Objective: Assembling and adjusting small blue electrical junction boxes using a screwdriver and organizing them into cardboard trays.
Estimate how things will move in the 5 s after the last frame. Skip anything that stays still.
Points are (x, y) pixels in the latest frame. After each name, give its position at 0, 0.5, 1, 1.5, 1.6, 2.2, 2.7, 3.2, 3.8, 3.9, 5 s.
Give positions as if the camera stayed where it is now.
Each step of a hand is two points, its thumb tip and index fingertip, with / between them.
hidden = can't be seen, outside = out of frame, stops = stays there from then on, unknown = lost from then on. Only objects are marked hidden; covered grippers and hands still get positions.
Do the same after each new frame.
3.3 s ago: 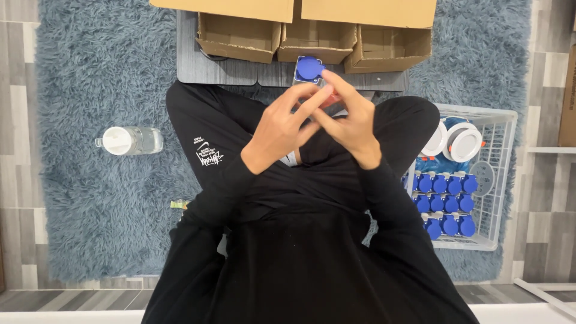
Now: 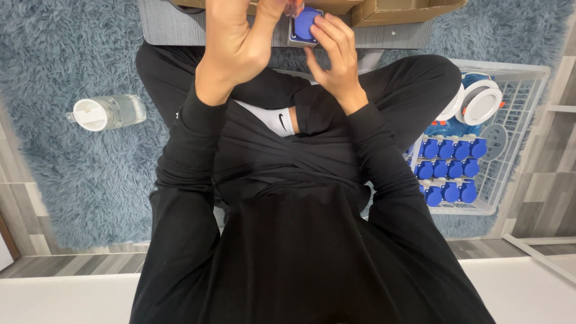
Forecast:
orange-handled screwdriver: hidden hidden (291, 3) (302, 6) (305, 6) (298, 4) (308, 19) (298, 31) (296, 51) (293, 45) outside
blue-lidded white junction box: (306, 25) (306, 25) (305, 29) (307, 27) (308, 27) (307, 29) (313, 25) (305, 40) (302, 41) stops
right hand: (308, 46)/(311, 27) (308, 47)/(311, 27) (307, 48)/(310, 27) (309, 47)/(312, 26) (309, 48)/(312, 28) (309, 49)/(311, 29) (307, 57)/(314, 39) (306, 60)/(311, 44) (308, 61)/(310, 46) stops

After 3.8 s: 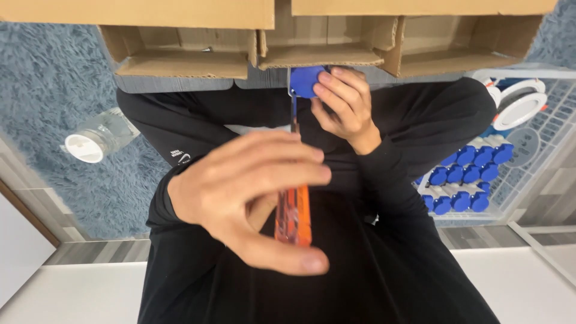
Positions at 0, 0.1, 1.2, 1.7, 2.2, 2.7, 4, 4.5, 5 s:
orange-handled screwdriver: (293, 191) (290, 185) (144, 90) (102, 166) (180, 228) (205, 230) (212, 201) (155, 186) (179, 136)
blue-lidded white junction box: (307, 81) (304, 83) (305, 84) (310, 75) (317, 89) (317, 89) (317, 89) (317, 89) (309, 72)
small metal screw: (208, 49) (208, 49) (214, 55) (218, 54) (316, 139) (318, 128) (320, 125) (290, 104) (279, 64)
left hand: (305, 189)/(329, 254) (328, 244)/(322, 233) (168, 79)/(86, 97) (123, 144)/outside (194, 218)/(61, 286) (211, 216)/(105, 269) (220, 195)/(112, 211) (176, 157)/(21, 235) (207, 104)/(101, 151)
right hand: (315, 90)/(316, 86) (316, 90)/(314, 88) (318, 91)/(315, 88) (315, 94)/(318, 82) (335, 151)/(324, 128) (320, 156)/(321, 145) (321, 143)/(326, 136) (296, 121)/(301, 101) (291, 90)/(294, 87)

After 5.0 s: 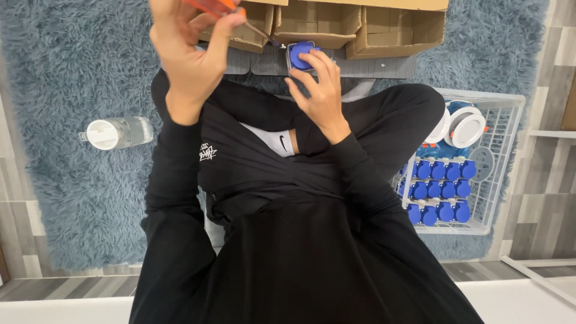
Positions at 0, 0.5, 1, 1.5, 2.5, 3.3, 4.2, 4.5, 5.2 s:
orange-handled screwdriver: (229, 13) (283, 11) (287, 8) (286, 10) (287, 12) (289, 10) (211, 79) (179, 137) hidden
blue-lidded white junction box: (301, 57) (303, 58) (304, 57) (305, 57) (304, 58) (304, 56) (308, 53) (309, 57) (312, 133)
left hand: (244, 13)/outside (298, 11)/(286, 3) outside/(286, 1) outside outside outside (232, 80)/(196, 28) (187, 148)/(182, 117) (189, 118)/(188, 106)
right hand: (288, 79)/(291, 72) (294, 77)/(295, 75) (295, 76)/(297, 75) (296, 75)/(297, 75) (296, 77)/(297, 76) (296, 75)/(297, 76) (296, 68)/(315, 51) (296, 67)/(321, 41) (308, 141)/(321, 114)

